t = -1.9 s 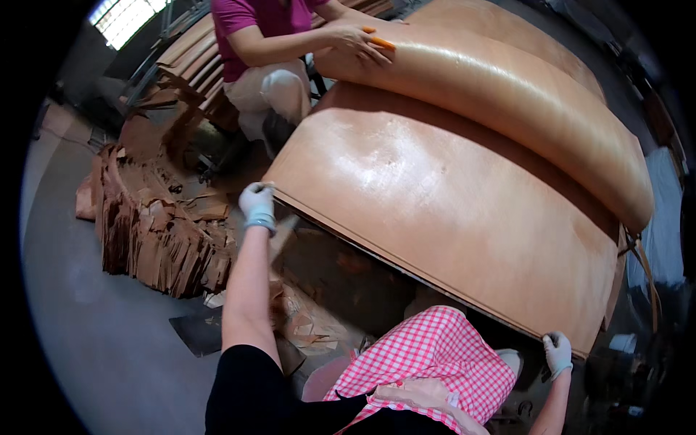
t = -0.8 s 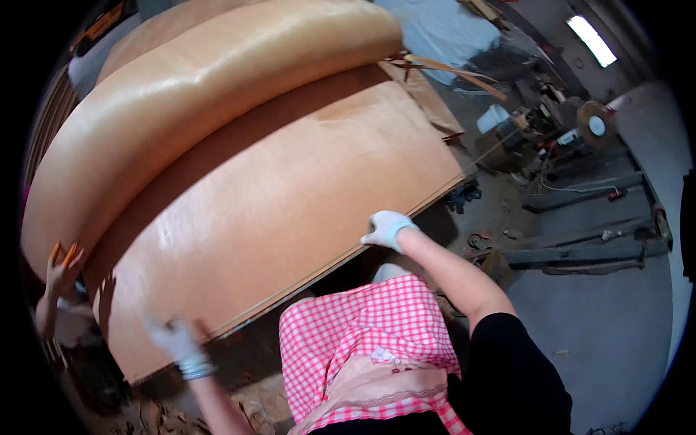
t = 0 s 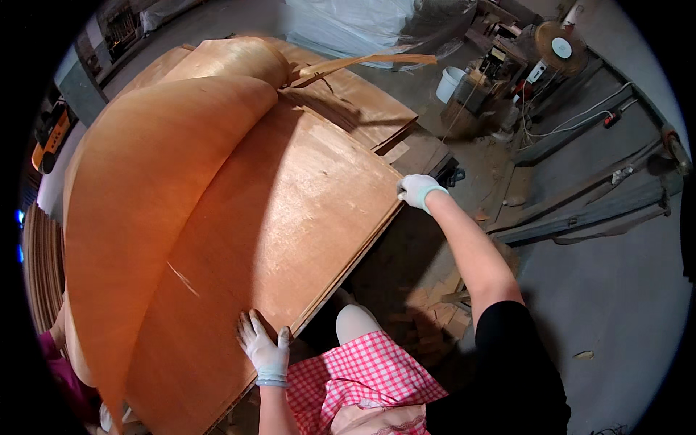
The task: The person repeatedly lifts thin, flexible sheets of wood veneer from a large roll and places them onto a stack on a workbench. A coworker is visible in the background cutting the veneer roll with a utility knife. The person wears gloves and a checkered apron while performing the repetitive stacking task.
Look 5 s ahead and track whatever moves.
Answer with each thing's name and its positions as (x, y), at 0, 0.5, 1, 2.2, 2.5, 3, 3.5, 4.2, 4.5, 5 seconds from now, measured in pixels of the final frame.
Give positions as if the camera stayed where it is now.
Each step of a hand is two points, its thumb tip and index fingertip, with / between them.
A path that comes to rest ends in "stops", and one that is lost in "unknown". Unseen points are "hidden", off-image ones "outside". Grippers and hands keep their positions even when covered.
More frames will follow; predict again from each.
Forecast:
thin tan veneer tape strip: (346, 266) (414, 202) (256, 379) (300, 323) (320, 300) (353, 260) (393, 239) (241, 395) (236, 399) (251, 374)
left hand: (285, 331)/(249, 312) (327, 341)/(319, 334) (231, 400)/(231, 402) (271, 339)/(247, 329) (296, 320)/(262, 301) (290, 326)/(258, 306) (313, 348)/(298, 336) (200, 430)/(200, 433) outside outside
right hand: (401, 198)/(402, 193) (368, 260)/(370, 255) (294, 354)/(291, 344) (318, 303)/(328, 287) (337, 279)/(340, 272) (407, 190)/(411, 187) (331, 323)/(333, 315) (316, 315)/(318, 308) (335, 282)/(343, 270) (320, 299)/(332, 281)

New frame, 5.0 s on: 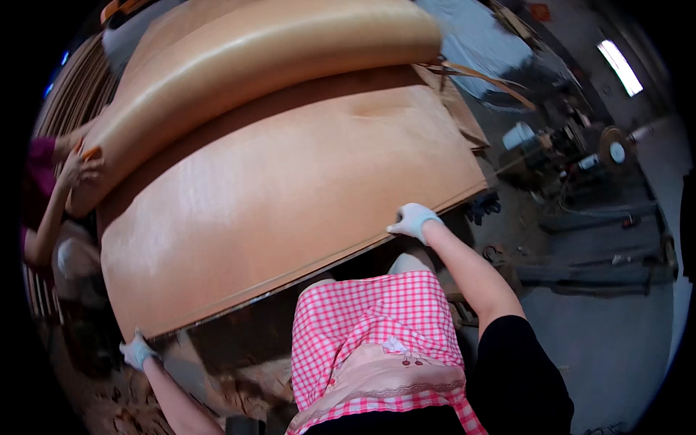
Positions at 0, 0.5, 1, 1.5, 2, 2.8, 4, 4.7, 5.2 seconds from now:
thin tan veneer tape strip: (277, 277) (369, 241) (416, 216) (486, 186) (442, 239) (258, 295) (346, 245) (421, 211) (497, 178)
left hand: (130, 332)/(121, 342) (352, 241)/(326, 207) (344, 248)/(315, 212) (361, 246)/(347, 227) (353, 295)/(348, 288) (161, 331)/(159, 333) (253, 261)/(226, 248) (347, 245)/(322, 212) (359, 240)/(342, 220)
right hand: (386, 230)/(397, 222) (378, 232)/(384, 227) (467, 188)/(467, 187) (442, 205)/(443, 204) (354, 295)/(346, 284) (408, 229)/(410, 226) (378, 228)/(389, 223) (470, 186)/(470, 183) (440, 203)/(441, 203)

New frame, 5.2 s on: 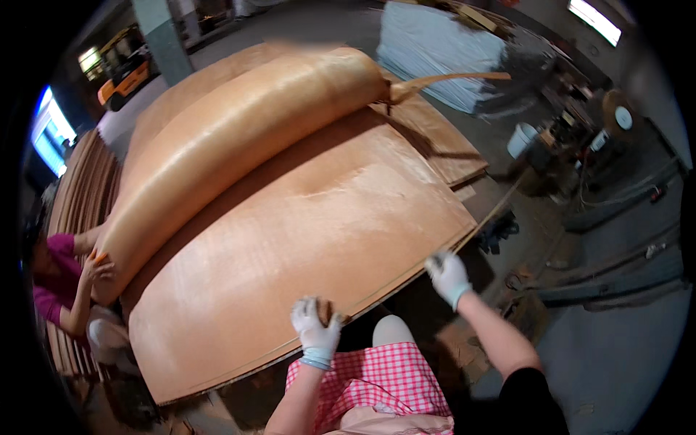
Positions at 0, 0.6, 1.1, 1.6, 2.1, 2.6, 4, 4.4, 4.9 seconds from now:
thin tan veneer tape strip: (489, 215) (396, 333) (371, 349) (298, 368) (301, 369) (274, 358) (258, 361) (336, 319) (392, 284)
left hand: (338, 317)/(317, 301) (325, 375)/(324, 368) (313, 371)/(313, 368) (269, 371)/(268, 370) (269, 374)/(270, 372) (216, 376)/(217, 378) (162, 392)/(154, 407) (287, 330)/(260, 312) (319, 326)/(286, 297)
right hand: (426, 262)/(429, 259) (309, 386)/(304, 365) (308, 381)/(304, 367) (327, 362)/(328, 358) (333, 365)/(335, 360) (370, 311)/(371, 307) (357, 309)/(372, 300) (347, 312)/(360, 303) (444, 247)/(443, 244)

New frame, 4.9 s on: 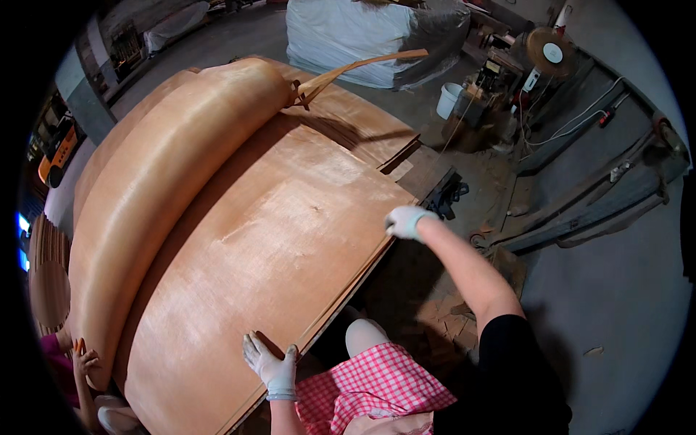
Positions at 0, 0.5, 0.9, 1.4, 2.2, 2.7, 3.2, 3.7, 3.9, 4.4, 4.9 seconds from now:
thin tan veneer tape strip: (346, 288) (457, 161) (414, 220) (393, 296) (356, 347) (245, 407) (237, 421) (237, 421) (238, 416) (250, 401) (309, 339)
left hand: (291, 350)/(249, 332) (292, 352)/(252, 334) (302, 356)/(277, 346) (324, 403)/(313, 399) (318, 392)/(313, 388) outside outside outside outside outside (296, 346)/(253, 330)
right hand: (389, 235)/(388, 231) (424, 200)/(429, 197) (353, 311)/(356, 306) (314, 410)/(305, 401) (306, 404)/(300, 397) (310, 344)/(311, 337) (308, 342)/(314, 337) (300, 348)/(309, 342) (303, 344)/(311, 337) (319, 326)/(333, 310) (310, 332)/(321, 318)

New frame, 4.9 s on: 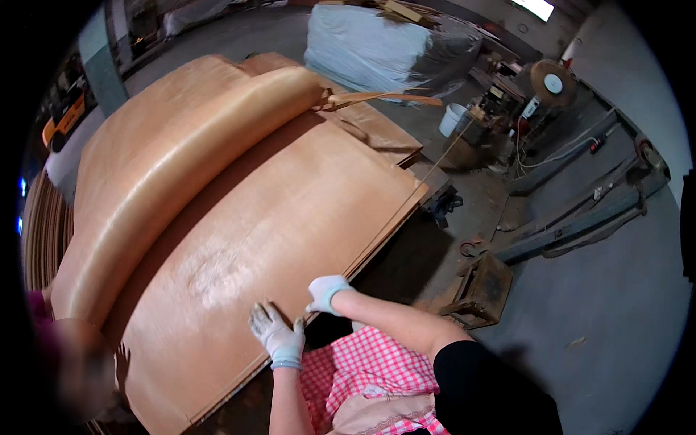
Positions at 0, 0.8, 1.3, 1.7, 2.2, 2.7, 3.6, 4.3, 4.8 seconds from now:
thin tan veneer tape strip: (310, 315) (362, 254) (363, 257) (453, 178) (457, 168) (414, 228) (334, 317) (252, 355) (228, 377)
left hand: (296, 321)/(257, 302) (286, 336)/(244, 315) (284, 337)/(242, 317) (280, 338)/(244, 314) (285, 335)/(247, 313) (291, 329)/(271, 327) (285, 374)/(264, 366) (238, 371)/(232, 372) (182, 414)/(180, 416)
right hand: (312, 308)/(322, 296) (419, 196)/(418, 195) (415, 200)/(414, 198) (425, 202)/(425, 204) (416, 206)/(415, 206) (380, 265)/(377, 267) (278, 372)/(279, 372) (269, 343)/(270, 334) (314, 296)/(319, 293)

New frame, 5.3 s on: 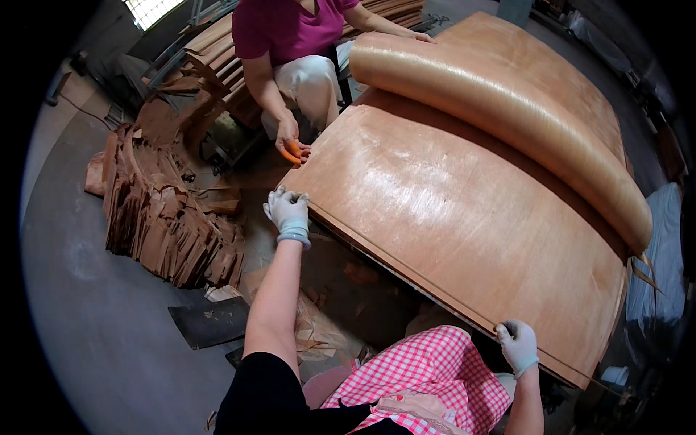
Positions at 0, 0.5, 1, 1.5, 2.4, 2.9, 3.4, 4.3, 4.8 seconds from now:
thin tan veneer tape strip: (400, 270) (387, 260) (425, 286) (458, 307) (544, 362) (595, 411) (589, 402) (594, 399) (572, 386)
left hand: (306, 197)/(301, 199) (302, 194)/(294, 194) (291, 190)/(268, 176) (342, 196)/(313, 174) (482, 324)/(499, 284) (485, 327)/(504, 289) (484, 324)/(502, 287) (497, 330)/(510, 293) (492, 351)/(498, 317)
right hand: (499, 328)/(502, 330) (479, 318)/(480, 322) (523, 352)/(527, 354) (514, 342)/(519, 348) (577, 384)/(576, 382) (571, 394)/(569, 396) (561, 385)/(566, 380) (551, 372)/(552, 370) (534, 362)/(540, 354)

